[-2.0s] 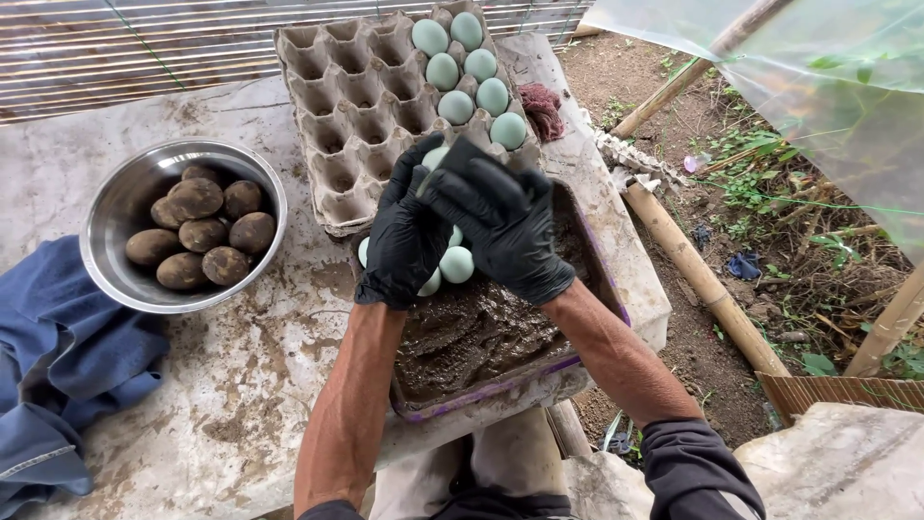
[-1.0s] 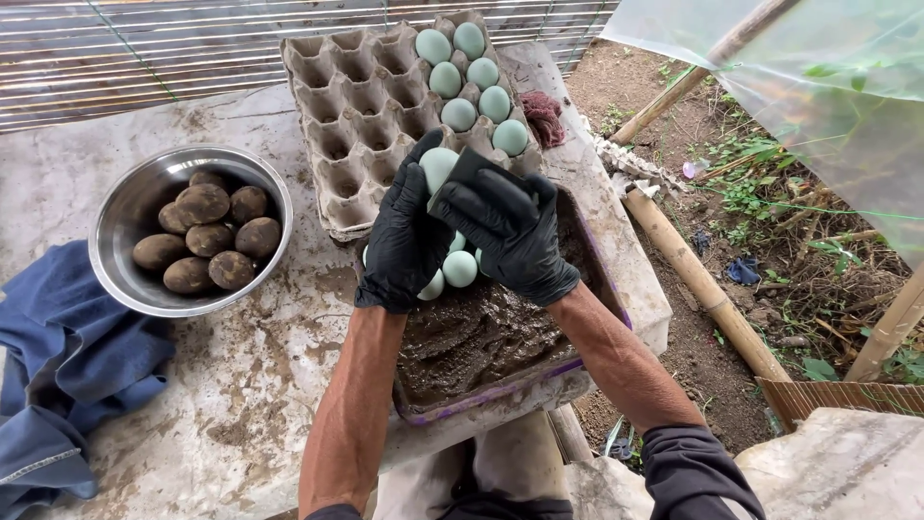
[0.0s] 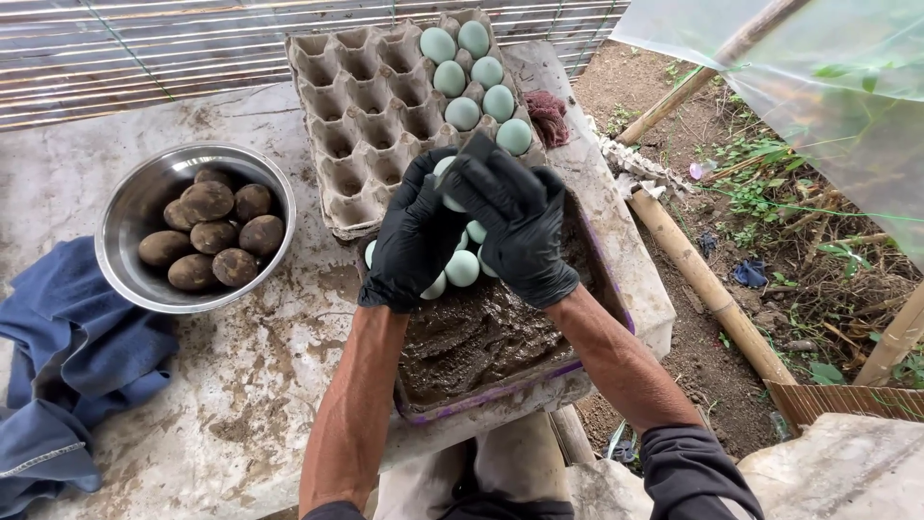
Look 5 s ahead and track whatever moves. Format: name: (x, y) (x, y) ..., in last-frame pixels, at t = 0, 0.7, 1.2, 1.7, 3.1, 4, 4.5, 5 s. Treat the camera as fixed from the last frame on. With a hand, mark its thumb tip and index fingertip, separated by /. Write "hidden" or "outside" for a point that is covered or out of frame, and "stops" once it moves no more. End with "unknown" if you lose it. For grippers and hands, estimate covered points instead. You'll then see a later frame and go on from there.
dark sandpaper piece: (475, 160) (478, 168) (486, 152) (490, 144) (484, 153) (493, 149) stops
left hand: (438, 176)/(451, 151) (424, 165)/(438, 143) (435, 173)/(444, 149) (433, 165)/(442, 132) (442, 176)/(438, 139) (438, 172)/(443, 137) (458, 182)/(451, 141) (448, 183)/(457, 146)
right hand: (480, 241)/(451, 183) (487, 261)/(467, 180) (495, 213)/(459, 177) (500, 197)/(464, 166) (497, 226)/(462, 178) (505, 191)/(471, 156) (500, 208)/(477, 163) (492, 220)/(467, 171)

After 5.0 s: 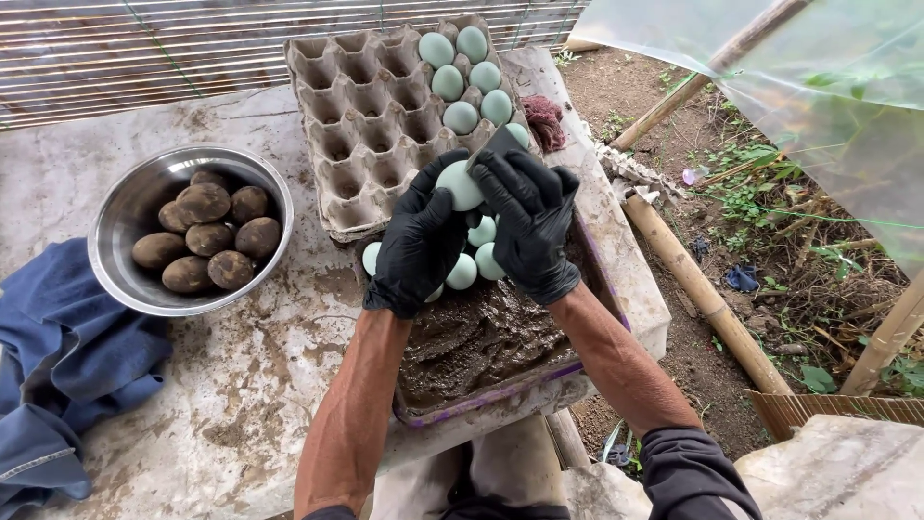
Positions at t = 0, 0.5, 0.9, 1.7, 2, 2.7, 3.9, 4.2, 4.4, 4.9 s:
dark sandpaper piece: (500, 152) (501, 160) (481, 179) (486, 161) (488, 155) (492, 156) (501, 149) (495, 153) (502, 148) (495, 152)
left hand: (451, 188)/(459, 151) (436, 186)/(450, 150) (444, 195)/(449, 150) (454, 190)/(460, 152) (454, 188)/(463, 156) (454, 191)/(455, 155) (432, 178)/(450, 154) (435, 179)/(451, 153) (440, 184)/(449, 151) (443, 185)/(443, 149)
right hand: (494, 224)/(469, 176) (496, 261)/(475, 187) (490, 253)/(465, 195) (499, 235)/(465, 188) (497, 246)/(470, 178) (500, 195)/(471, 162) (505, 219)/(475, 173) (488, 227)/(468, 181) (494, 220)/(471, 179) (485, 248)/(466, 186)

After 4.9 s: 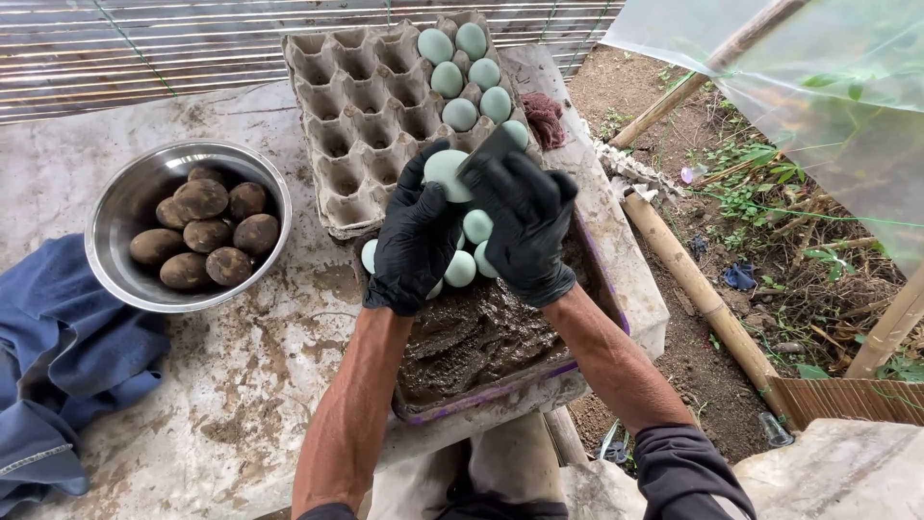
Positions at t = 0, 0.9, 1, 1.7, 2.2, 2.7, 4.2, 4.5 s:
dark sandpaper piece: (491, 150) (480, 159) (491, 149) (494, 147) (501, 145) (477, 163) stops
right hand: (481, 246)/(462, 184) (489, 234)/(458, 180) (508, 209)/(469, 166) (502, 203)/(469, 163) (513, 203)/(476, 160) (496, 209)/(458, 174) (487, 250)/(453, 192) (485, 256)/(452, 190)

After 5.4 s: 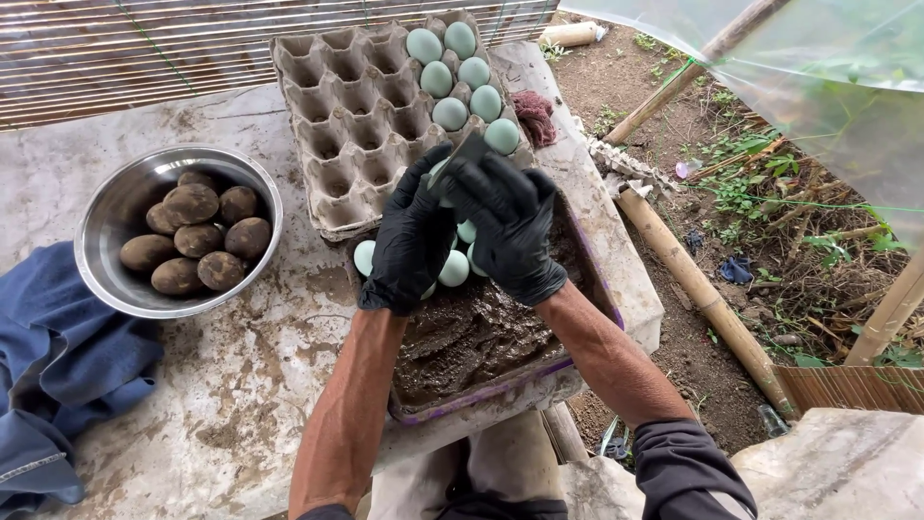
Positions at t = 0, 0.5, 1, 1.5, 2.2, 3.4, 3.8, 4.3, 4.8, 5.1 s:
dark sandpaper piece: (463, 159) (467, 161) (493, 144) (467, 158) (477, 149) (469, 153) (482, 147) (469, 157) (485, 146) (490, 143)
right hand: (483, 217)/(445, 181) (481, 219)/(450, 179) (503, 203)/(466, 161) (478, 235)/(445, 181) (491, 209)/(453, 171) (490, 202)/(449, 170) (505, 198)/(465, 157) (477, 205)/(449, 173) (492, 207)/(451, 169) (466, 194)/(466, 159)

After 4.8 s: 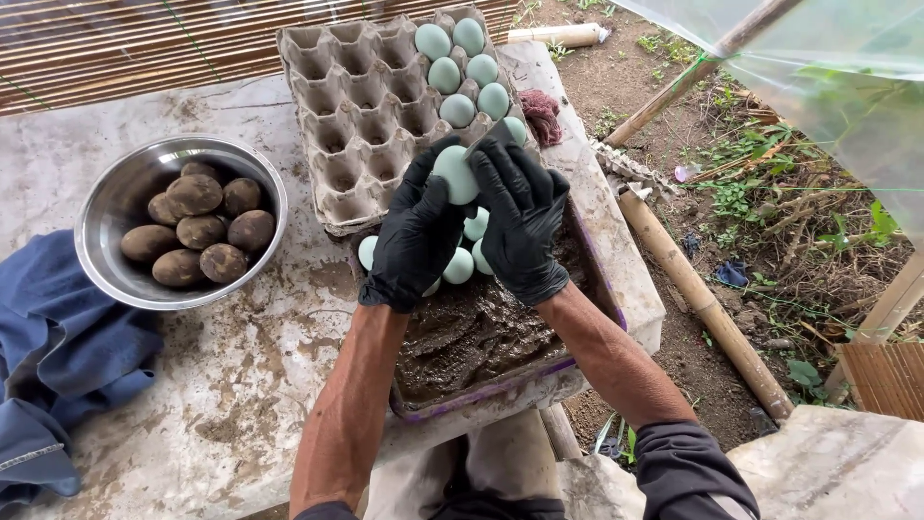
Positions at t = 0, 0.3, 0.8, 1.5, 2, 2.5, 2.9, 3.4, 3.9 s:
pale blue-green egg: (455, 173) (459, 175) (451, 171) (446, 166) (462, 183) (441, 161) (452, 177) stops
dark sandpaper piece: (494, 142) (498, 139) (480, 158) (476, 152) (492, 140) (471, 155) (482, 147) stops
left hand: (439, 174)/(446, 135) (438, 170)/(450, 133) (451, 176)/(453, 139) (436, 173)/(449, 144) (459, 190)/(458, 142) (432, 169)/(440, 134) (449, 181)/(453, 138) (463, 189)/(461, 144) (468, 186)/(463, 141)
right hand: (499, 203)/(459, 164) (472, 189)/(474, 154) (485, 198)/(463, 166) (480, 222)/(450, 178) (504, 195)/(470, 158) (471, 231)/(447, 183) (502, 202)/(471, 157) (512, 196)/(475, 151) (499, 195)/(469, 156)

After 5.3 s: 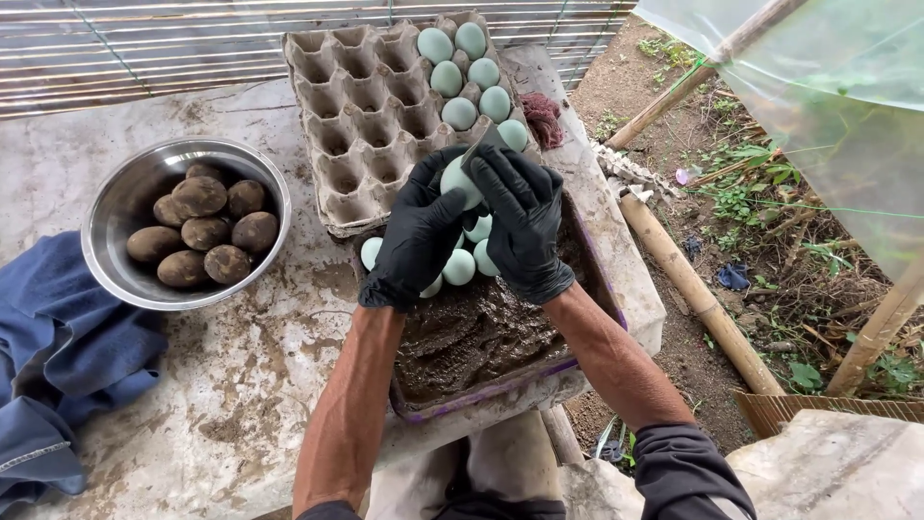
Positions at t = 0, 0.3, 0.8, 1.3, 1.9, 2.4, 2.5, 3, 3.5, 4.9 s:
pale blue-green egg: (459, 182) (452, 181) (459, 183) (459, 188) (462, 186) (457, 189) (467, 188) (455, 185) (468, 192) (438, 173)
dark sandpaper piece: (487, 146) (478, 157) (484, 150) (483, 147) (484, 145) (482, 154) (492, 146) (480, 152) (494, 148) (472, 160)
left hand: (462, 182)/(463, 147) (459, 181)/(457, 147) (464, 186)/(459, 145) (458, 183)/(457, 146) (455, 182)/(458, 141) (460, 185)/(461, 153) (460, 186)/(463, 153) (470, 192)/(465, 151) (464, 190)/(467, 158) (433, 175)/(439, 147)
right hand: (504, 191)/(470, 158) (502, 201)/(461, 169) (504, 201)/(473, 168) (509, 198)/(473, 156) (510, 196)/(478, 156) (500, 206)/(465, 168) (507, 201)/(471, 160) (496, 209)/(466, 166) (505, 211)/(476, 166) (478, 240)/(455, 185)

